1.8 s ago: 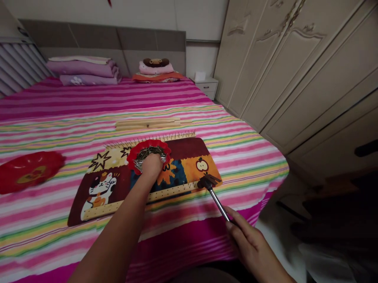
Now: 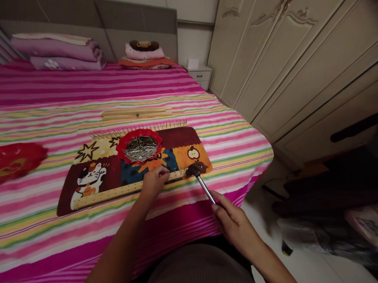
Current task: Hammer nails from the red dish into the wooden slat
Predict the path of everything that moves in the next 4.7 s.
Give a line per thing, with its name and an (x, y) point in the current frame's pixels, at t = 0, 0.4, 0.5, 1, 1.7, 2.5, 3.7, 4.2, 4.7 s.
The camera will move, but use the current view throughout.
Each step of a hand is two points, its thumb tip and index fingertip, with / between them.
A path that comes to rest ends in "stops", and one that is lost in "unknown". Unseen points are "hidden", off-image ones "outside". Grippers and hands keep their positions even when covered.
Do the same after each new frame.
claw hammer with metal shaft: (204, 186) (184, 177) (181, 178) (202, 181) (202, 184) (199, 188) (205, 186) (202, 186) (186, 185)
small metal nail: hidden hidden hidden hidden hidden (135, 185) (167, 174) (169, 176) (169, 177)
left hand: (169, 174)/(169, 175) (168, 175)/(169, 175) (168, 175)/(168, 176) (151, 160)/(154, 158) (141, 151)/(143, 153) (131, 190)/(134, 188) (168, 176)/(167, 176) (169, 177)/(170, 178) (169, 178)/(172, 180)
right hand: (213, 204)/(206, 192) (196, 194)/(188, 181) (193, 193)/(184, 182) (210, 200)/(204, 186) (211, 201)/(204, 188) (208, 205)/(202, 192) (212, 203)/(206, 191) (210, 202)/(203, 191) (197, 201)/(188, 190)

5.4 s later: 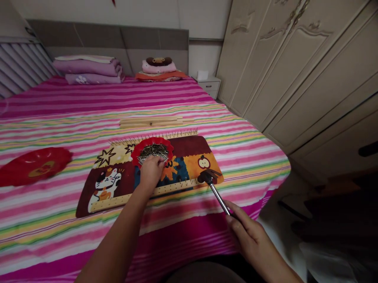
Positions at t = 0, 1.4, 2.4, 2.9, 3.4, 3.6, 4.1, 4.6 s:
claw hammer with metal shaft: (217, 195) (214, 201) (193, 190) (206, 188) (216, 193) (216, 195) (214, 198) (212, 199)
small metal nail: hidden (167, 178) (175, 182) (176, 184) hidden hidden hidden hidden
small metal nail: hidden hidden hidden hidden hidden hidden (148, 155) (154, 173)
left hand: (162, 163)/(164, 162) (171, 177)/(166, 176) (175, 184)/(175, 184) (172, 182)/(174, 180) (160, 158)/(164, 157) (159, 157)/(161, 158) (151, 155)/(149, 154) (152, 171)/(149, 166)
right hand: (227, 216)/(219, 200) (224, 222)/(216, 206) (203, 208)/(194, 194) (216, 208)/(208, 194) (225, 211)/(217, 198) (224, 212)/(216, 199) (222, 216)/(215, 202) (220, 217)/(214, 203)

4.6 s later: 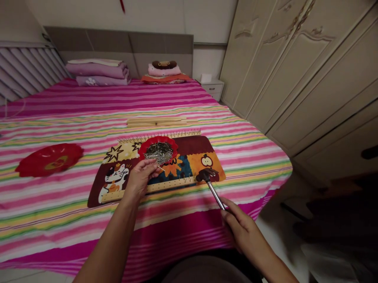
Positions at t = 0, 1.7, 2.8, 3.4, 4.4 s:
small metal nail: (160, 167) (179, 181) hidden hidden hidden
left hand: (159, 165)/(155, 162) (179, 183)/(180, 184) (162, 161)/(164, 161) (160, 156)/(160, 158) (173, 177)/(169, 176)

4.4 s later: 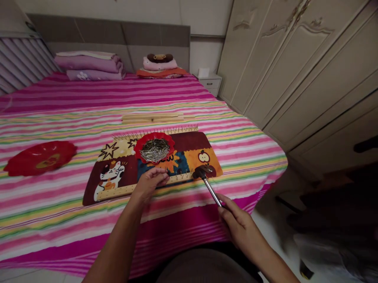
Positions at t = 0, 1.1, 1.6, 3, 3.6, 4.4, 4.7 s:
claw hammer with metal shaft: (211, 189) (191, 182) (198, 182) (207, 189) (202, 191) (198, 185) (206, 187)
left hand: (169, 174)/(165, 173) (171, 177)/(173, 178) (169, 177)/(171, 175) (172, 178)/(169, 179) (171, 180)/(171, 180) (170, 181)/(170, 178) (158, 156)/(160, 155)
right hand: (219, 207)/(212, 196) (201, 198)/(192, 186) (209, 199)/(201, 188) (216, 207)/(209, 196) (212, 209)/(205, 197) (209, 204)/(201, 192) (215, 204)/(208, 194)

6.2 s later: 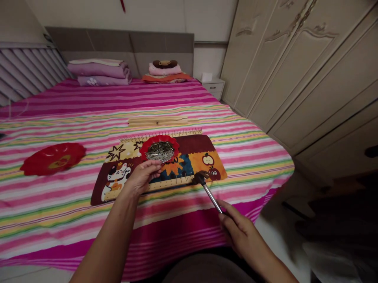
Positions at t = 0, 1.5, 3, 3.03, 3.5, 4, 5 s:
claw hammer with metal shaft: (210, 195) (184, 185) (207, 194) (207, 193) (206, 195) (203, 196) (205, 207)
small metal nail: (161, 166) (169, 182) hidden hidden hidden hidden hidden
small metal nail: hidden hidden (153, 159) (154, 163) (168, 181) (170, 183) hidden
left hand: (162, 167)/(161, 164) (171, 180)/(170, 183) (156, 161)/(153, 157) (157, 163)/(154, 159) (171, 179)/(167, 180) (171, 183)/(171, 183) (163, 192)/(164, 190)
right hand: (220, 213)/(212, 201) (193, 198)/(184, 189) (216, 211)/(209, 200) (216, 212)/(209, 200) (215, 214)/(209, 201) (212, 213)/(205, 202) (213, 226)/(205, 213)

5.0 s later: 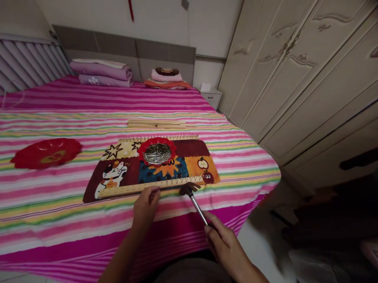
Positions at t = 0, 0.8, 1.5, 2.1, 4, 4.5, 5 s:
claw hammer with metal shaft: (198, 208) (188, 225) (188, 226) (188, 226) hidden hidden (187, 225)
left hand: (158, 192)/(159, 190) (153, 230)/(157, 226) (152, 231)/(159, 229) (149, 234)/(158, 233) (153, 226)/(156, 231) unknown
right hand: (204, 224)/(197, 213) (202, 238)/(196, 226) stops

